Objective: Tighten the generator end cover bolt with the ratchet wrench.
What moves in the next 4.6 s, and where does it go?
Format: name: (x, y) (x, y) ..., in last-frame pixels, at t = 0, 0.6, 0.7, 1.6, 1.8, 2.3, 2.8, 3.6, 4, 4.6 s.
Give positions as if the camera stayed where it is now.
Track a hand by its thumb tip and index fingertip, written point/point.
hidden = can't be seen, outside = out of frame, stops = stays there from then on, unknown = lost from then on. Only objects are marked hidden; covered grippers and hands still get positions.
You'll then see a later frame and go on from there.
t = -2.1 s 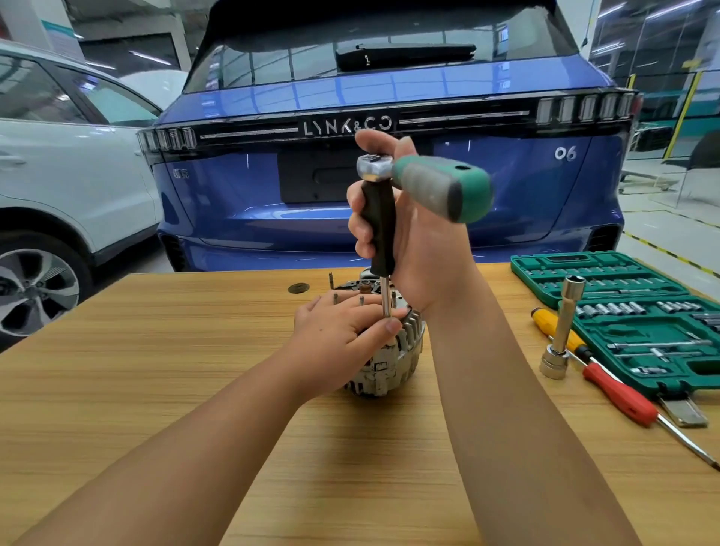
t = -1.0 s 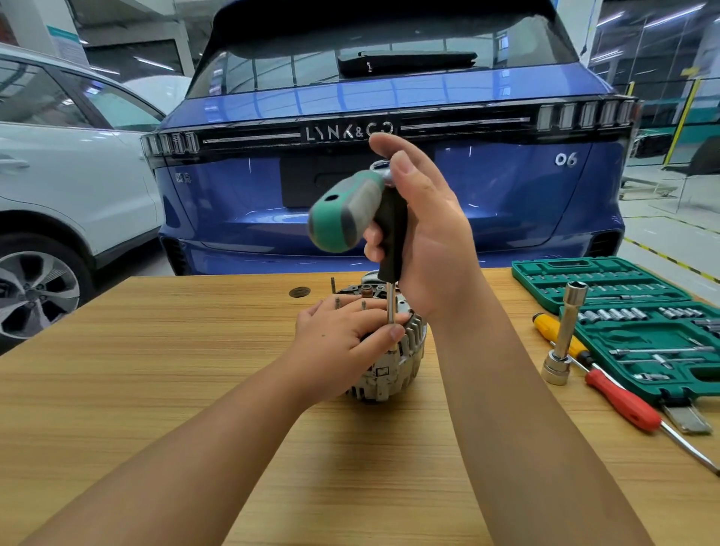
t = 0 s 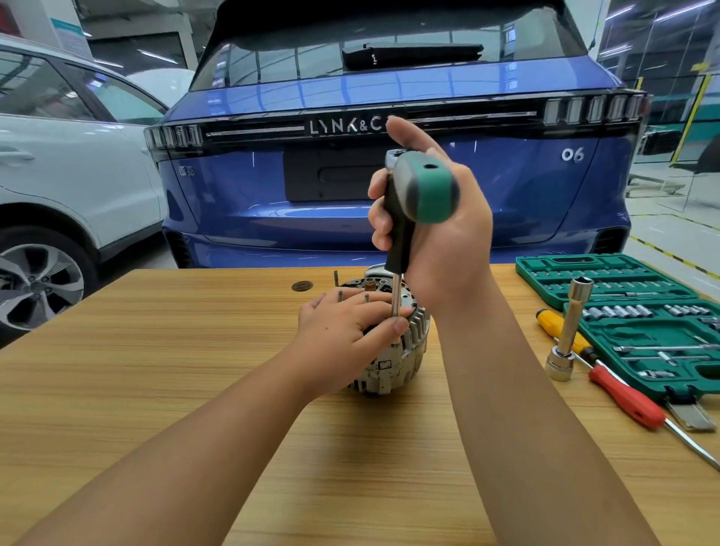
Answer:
ratchet wrench with green handle: (419, 180) (434, 155) (440, 151) (480, 182) (393, 180) (456, 164) (442, 186) (454, 183) (413, 184) (389, 232)
black-handled socket driver: (399, 242) (413, 243) (412, 243) (395, 242) (404, 245) (397, 244) (390, 242) (394, 250) (393, 252) (385, 321)
left hand: (403, 314)/(421, 317) (404, 315)/(420, 317) (403, 315)/(420, 317) (402, 314)/(421, 317) (404, 314)/(421, 311) (401, 312)/(418, 306) (403, 312)/(423, 317) (403, 315)/(420, 327) (400, 313)/(416, 317) (408, 364)/(410, 316)
right hand: (416, 167)/(379, 133) (391, 166)/(397, 177) (390, 171)/(393, 159) (429, 147)/(372, 139) (407, 144)/(385, 158) (373, 176)/(380, 125) (404, 150)/(366, 125) (367, 180)/(375, 131) (369, 186)/(377, 133) (348, 182)/(351, 157)

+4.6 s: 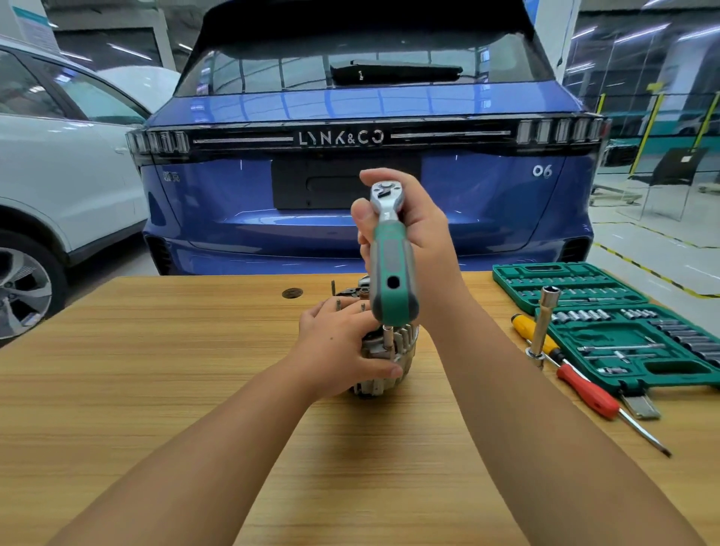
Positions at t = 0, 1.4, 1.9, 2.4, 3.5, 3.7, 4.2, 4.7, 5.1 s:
ratchet wrench with green handle: (390, 250) (597, 487) (696, 464) (628, 458) hidden hidden (621, 457) stops
black-handled socket driver: (387, 329) (438, 390) (506, 388) (520, 383) (600, 393) (598, 396) (719, 378) (602, 442) (584, 468)
small metal socket: (389, 350) hidden hidden hidden hidden hidden hidden (507, 408) (525, 411)
left hand: (402, 366)/(404, 322) (445, 387)/(446, 394) (505, 381)/(503, 393) (518, 382)/(520, 394) (550, 424)/(543, 453) (549, 418)/(533, 441) (492, 412)/(476, 429) (519, 410)/(506, 410) (534, 414)/(519, 401)
right hand: (354, 205)/(358, 184) (490, 346)/(463, 356) (588, 343)/(553, 334) (599, 413)/(554, 383) (637, 326)/(596, 334) (647, 328)/(601, 343) outside (551, 397)/(564, 397) (547, 422)/(561, 418)

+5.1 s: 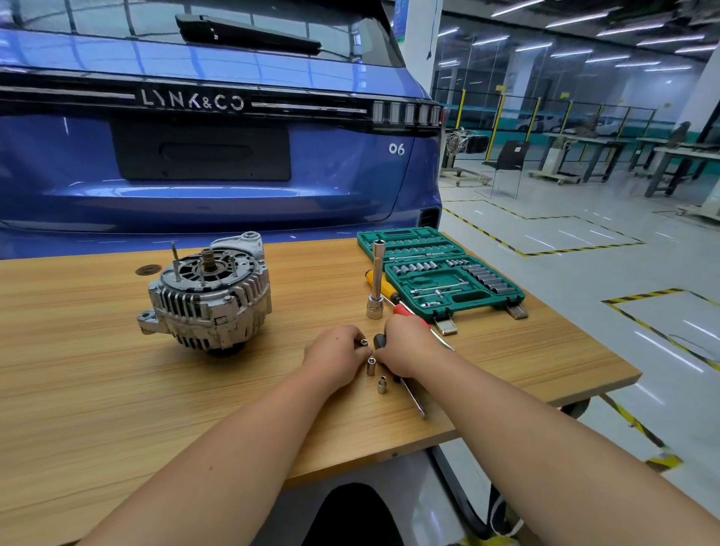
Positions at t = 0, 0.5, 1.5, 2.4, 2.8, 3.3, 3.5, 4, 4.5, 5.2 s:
black-handled socket driver: (398, 375) (383, 359) stops
silver generator (alternator): (210, 298) (210, 298) (219, 298) (220, 303) (224, 302) (227, 305) (232, 316) (236, 333) (249, 329) (245, 332)
left hand: (369, 344)/(361, 338) (353, 349)/(349, 329) (152, 264)/(187, 284) (142, 295)/(177, 301) (115, 292)/(176, 300) (105, 289)/(184, 298) (101, 291)/(183, 295) (116, 297)/(190, 300) (144, 300)/(183, 319) (185, 307)/(194, 324)
right hand: (379, 349)/(390, 344) (350, 294)/(359, 291) (239, 261)/(225, 275) (245, 285)/(250, 277) (305, 265)/(254, 272) (263, 246)/(240, 277) (269, 257)/(245, 281) (277, 275)/(259, 289) (299, 278)/(274, 299) (269, 252)/(270, 276)

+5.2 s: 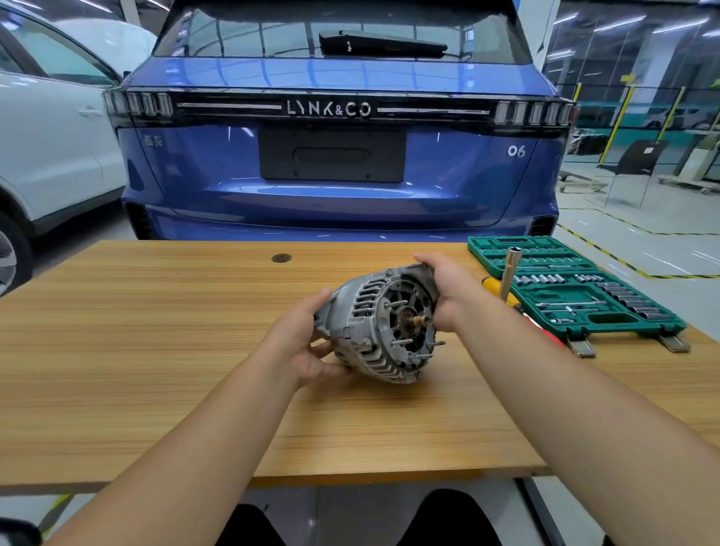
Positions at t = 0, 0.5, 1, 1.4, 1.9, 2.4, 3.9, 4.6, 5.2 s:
silver generator (alternator): (381, 323) (399, 337) (386, 331) (373, 335) (367, 328) (371, 346) (401, 342) (380, 338) (368, 325)
left hand: (337, 294)/(339, 310) (349, 290)/(348, 304) (336, 316)/(332, 327) (328, 319)/(332, 328) (336, 325)/(329, 317) (365, 260)/(359, 264) (383, 303)/(385, 289) (360, 320)/(350, 295) (349, 351)/(334, 333)
right hand: (410, 250)/(404, 273) (441, 287)/(439, 292) (427, 275)/(438, 285) (408, 274)/(429, 283) (395, 266)/(391, 276) (396, 300)/(398, 292) (434, 284)/(428, 303) (426, 292)/(415, 292) (385, 304)/(412, 277)

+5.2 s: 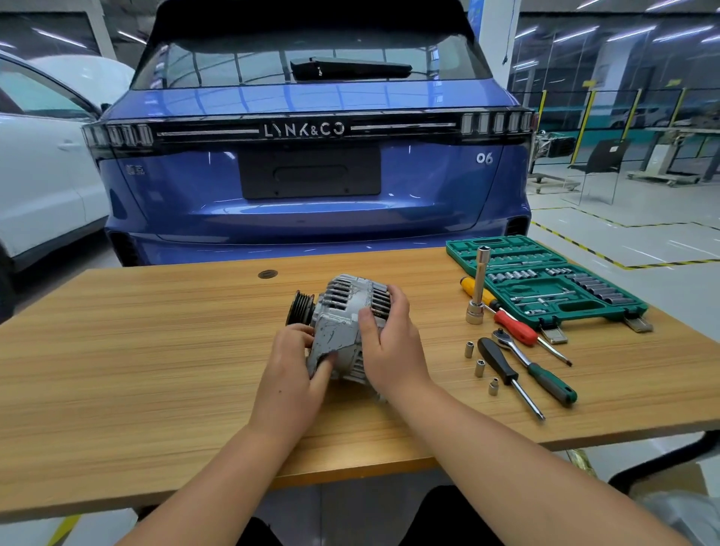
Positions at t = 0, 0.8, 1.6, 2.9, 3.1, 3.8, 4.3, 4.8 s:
silver generator (alternator): (349, 329) (325, 336) (328, 344) (335, 344) (333, 337) (326, 312) stops
left hand: (333, 355)/(318, 339) (302, 300)/(299, 301) (304, 336)/(304, 312) (310, 350)/(287, 313) (308, 336)/(299, 310) (294, 295)/(304, 313) stops
right hand: (363, 307)/(388, 282) (345, 325)/(346, 286) (333, 300)/(346, 287) (360, 333)/(363, 304) (352, 315)/(352, 300) (327, 269)/(335, 297) (331, 263)/(337, 291) (330, 269)/(336, 300)

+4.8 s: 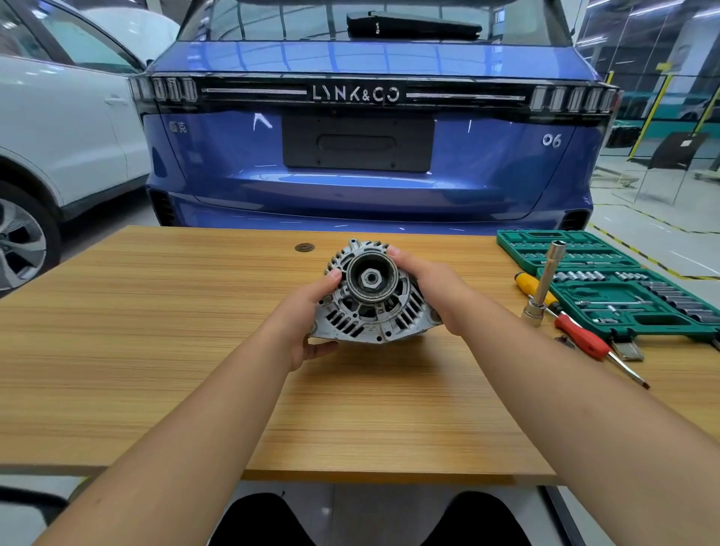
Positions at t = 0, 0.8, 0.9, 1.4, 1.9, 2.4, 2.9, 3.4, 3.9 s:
silver generator (alternator): (374, 294) (358, 332) (361, 331) (358, 333) (354, 342) (361, 331) (367, 336) (340, 329) (364, 322)
left hand: (341, 272)/(344, 291) (351, 271)/(349, 287) (360, 280)/(347, 286) (375, 275)/(354, 324) (365, 307)/(341, 284) (359, 281)/(341, 276) (362, 271)/(347, 275) (316, 312)/(297, 278) (358, 320)/(322, 280)
right hand: (384, 250)/(383, 284) (362, 325)/(386, 284) (369, 327)/(393, 287) (379, 259)/(377, 332) (372, 284)/(392, 298) (394, 272)/(421, 278) (400, 288)/(428, 287) (373, 297)/(426, 257) (397, 281)/(433, 243)

